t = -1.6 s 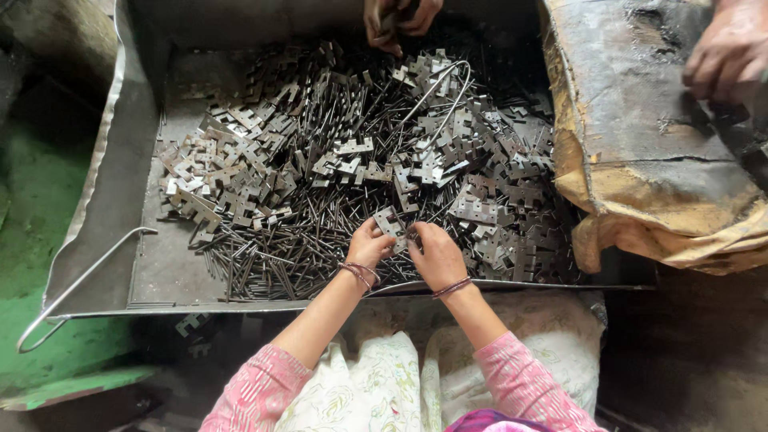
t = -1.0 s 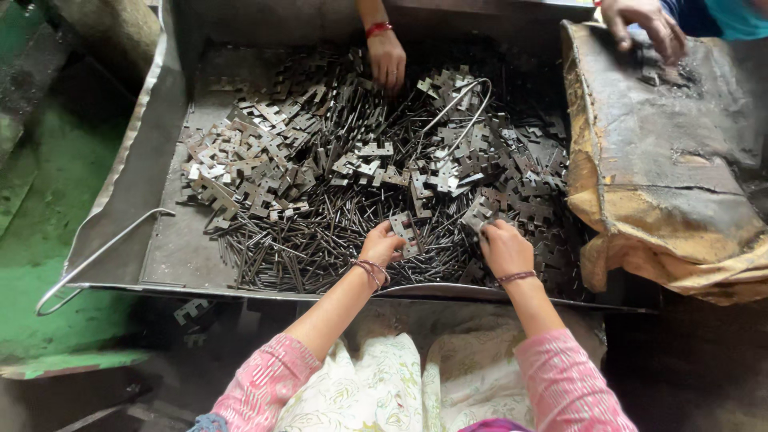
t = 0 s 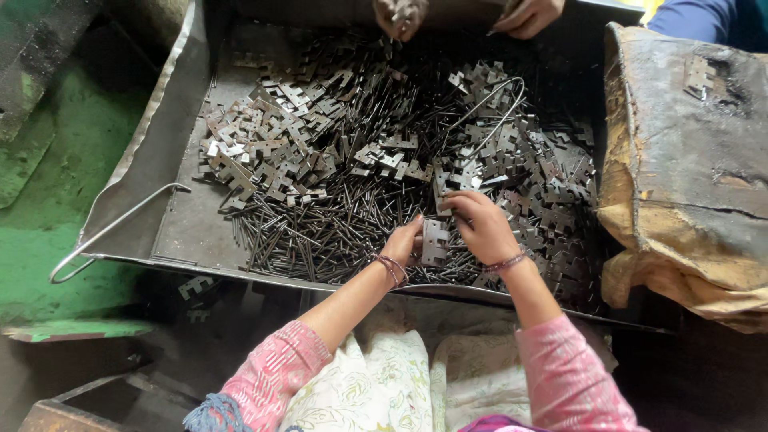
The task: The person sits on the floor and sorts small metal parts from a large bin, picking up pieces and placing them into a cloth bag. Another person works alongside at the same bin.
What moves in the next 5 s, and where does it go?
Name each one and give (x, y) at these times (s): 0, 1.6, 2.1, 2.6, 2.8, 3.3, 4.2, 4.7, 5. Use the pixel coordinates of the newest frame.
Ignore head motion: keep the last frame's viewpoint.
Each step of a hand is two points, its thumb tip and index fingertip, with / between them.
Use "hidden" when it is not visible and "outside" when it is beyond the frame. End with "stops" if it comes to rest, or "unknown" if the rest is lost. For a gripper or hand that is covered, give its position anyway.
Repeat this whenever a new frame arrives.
notched metal hinge leaf: hidden hidden (405, 214) (396, 219) (414, 228) (421, 236) (416, 232) (420, 241) (416, 244)
thin steel hinge pin: hidden hidden hidden (424, 222) (433, 221) (423, 239) (421, 233) hidden hidden
notched metal hinge leaf: hidden hidden hidden hidden hidden (496, 234) (492, 228) (431, 243) (420, 245)
left hand: (421, 219)/(434, 230) (293, 177)/(283, 167) (403, 216)/(400, 209) (398, 221)/(394, 207) (415, 232)/(413, 219) (419, 237)/(423, 222) (421, 231)/(419, 217) (413, 214)/(425, 226) (410, 211)/(423, 227)

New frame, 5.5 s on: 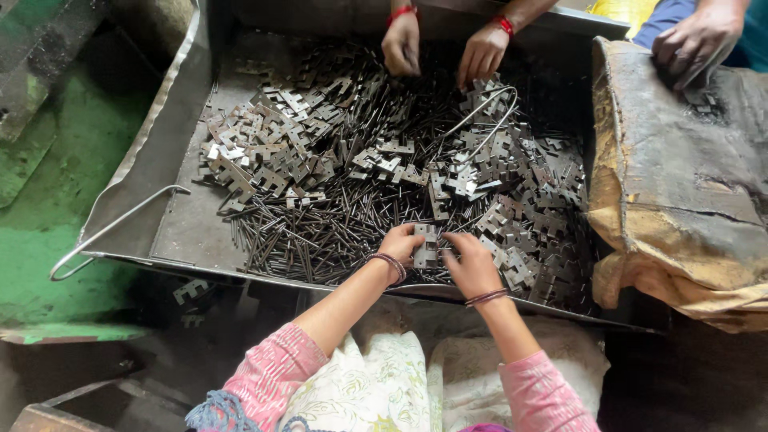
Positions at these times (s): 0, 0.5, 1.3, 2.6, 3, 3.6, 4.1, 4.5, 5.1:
left hand: (423, 236)/(428, 228) (428, 242)/(426, 227) (431, 240)/(436, 226) (278, 189)/(285, 178) (274, 191)/(280, 180) (276, 182)/(281, 176) (346, 217)/(352, 214) (400, 215)/(403, 210) (404, 223)/(409, 214)
right hand: (447, 249)/(446, 231) (428, 259)/(442, 236) (430, 252)/(440, 238) unknown

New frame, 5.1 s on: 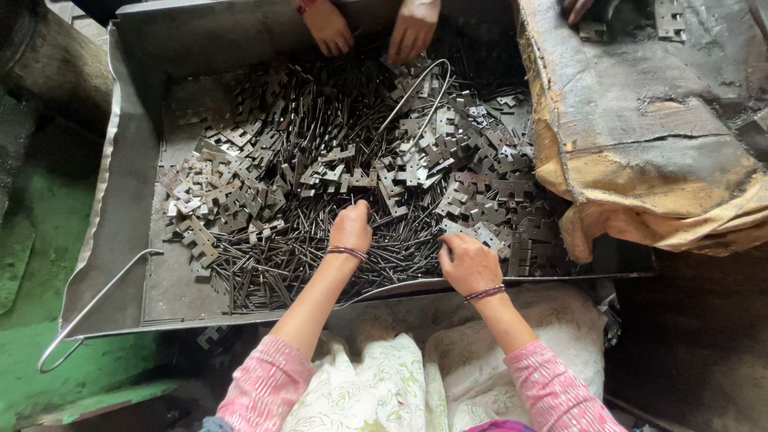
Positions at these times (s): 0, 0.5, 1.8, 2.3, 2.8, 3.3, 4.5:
notched metal hinge leaf: hidden hidden (380, 234) (375, 233) (374, 232) (372, 234) (365, 227)
thin steel hinge pin: hidden hidden (393, 244) (388, 224) (387, 229) (387, 228) hidden
notched metal hinge leaf: hidden hidden hidden hidden (451, 223) (450, 221) (370, 229)
left hand: (364, 221)/(366, 211) (355, 220)/(369, 222) (393, 238)/(385, 219) (376, 224)/(376, 212) (375, 225)/(378, 211) (376, 225)/(377, 210) (370, 217)/(373, 201)
right hand: (443, 245)/(443, 240) (442, 244)/(441, 238) (397, 254)/(404, 245) (393, 233)/(403, 235) (460, 223)/(466, 216) (458, 227)/(458, 221) (377, 236)/(380, 213)

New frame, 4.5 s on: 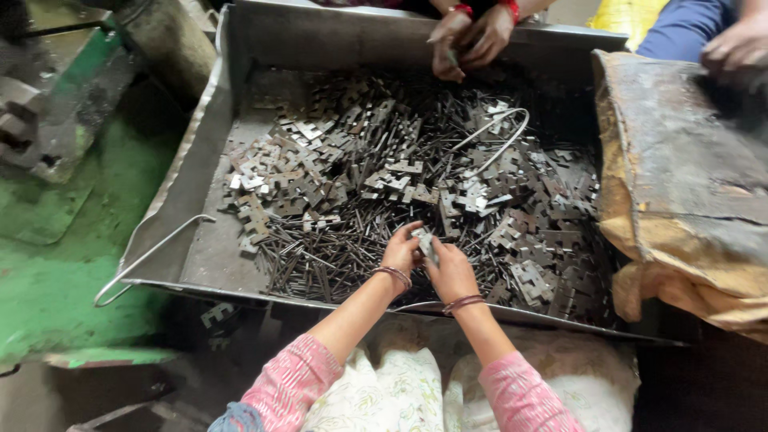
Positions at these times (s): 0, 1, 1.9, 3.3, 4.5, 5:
notched metal hinge leaf: (424, 244) hidden (718, 200) (718, 200) hidden hidden
notched metal hinge leaf: (430, 247) hidden (730, 201) (730, 201) hidden hidden
notched metal hinge leaf: hidden hidden (325, 198) (422, 239) (421, 246) (420, 246)
rusty metal hinge leaf: hidden hidden hidden hidden (454, 238) (427, 246)
left hand: (418, 237)/(422, 223) (318, 206)/(309, 196) (330, 216)/(309, 196) (421, 258)/(423, 238) (411, 237)/(420, 236) (413, 231)/(422, 236)

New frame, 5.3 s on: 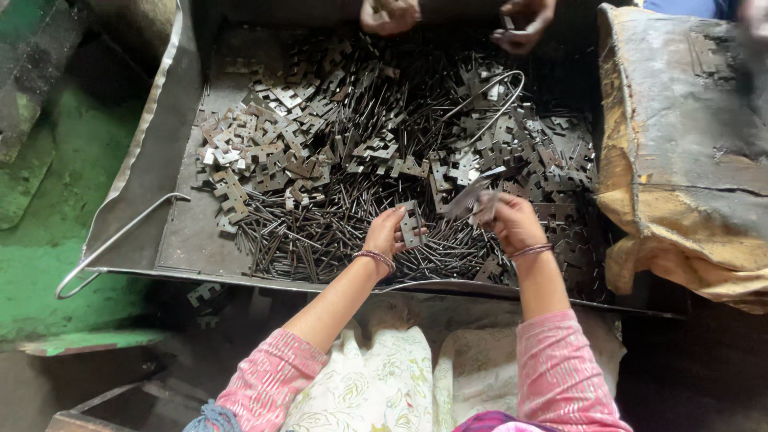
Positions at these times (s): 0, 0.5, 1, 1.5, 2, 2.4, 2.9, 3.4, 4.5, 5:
notched metal hinge leaf: (412, 224) (409, 226) (409, 229) (408, 226) (409, 229) (564, 179) (718, 151) (727, 159) hidden hidden
rusty metal hinge leaf: (484, 208) (422, 228) (416, 229) (414, 230) (415, 232) (570, 180) (731, 152) (747, 162) hidden hidden
thin steel hinge pin: hidden hidden hidden hidden hidden hidden hidden (488, 238) (489, 254) (499, 248)
left hand: (400, 209)/(410, 209) (401, 213)/(411, 213) (410, 225)/(415, 220) (409, 225)/(413, 221) (411, 225)/(414, 219) (356, 185)/(355, 173) (301, 173)/(284, 173) (289, 217)/(293, 194) (445, 256)/(443, 256) (416, 225)/(414, 218)
right hand: (486, 200)/(480, 195) (440, 222)/(440, 220) (425, 220)/(430, 210) (407, 249)/(422, 213) (416, 240)/(420, 214) (566, 194)/(570, 168) (718, 164)/(727, 147) (490, 244)/(485, 229) (489, 254)/(486, 243) (500, 248)/(494, 238)

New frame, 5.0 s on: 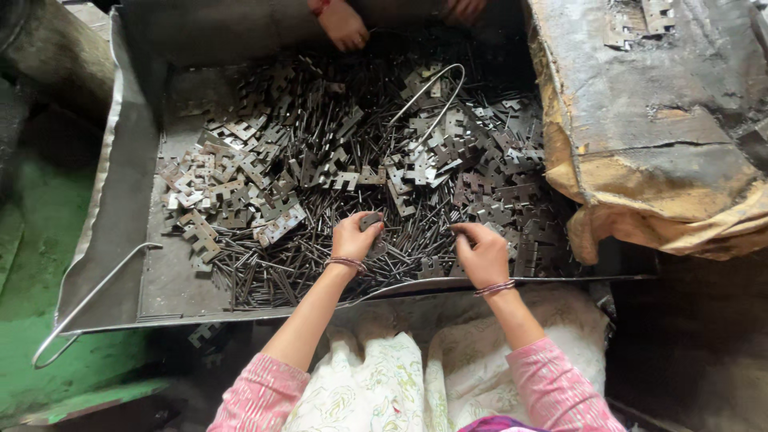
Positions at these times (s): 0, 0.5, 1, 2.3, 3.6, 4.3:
notched metal hinge leaf: (371, 222) (369, 236) stops
thin steel hinge pin: (461, 234) (440, 208) (429, 234) hidden hidden hidden
notched metal hinge leaf: hidden hidden hidden (488, 226) (367, 240) (376, 240)
left hand: (381, 225)/(379, 218) (378, 232)/(371, 213) (375, 226)/(368, 214) (374, 225)/(364, 213) (364, 204)/(386, 223) (360, 204)/(381, 216)
right hand: (461, 234)/(455, 225) (443, 211)/(443, 204) (430, 230)/(426, 223) (492, 236)/(499, 211) (387, 264)/(367, 263) (377, 257)/(376, 226)

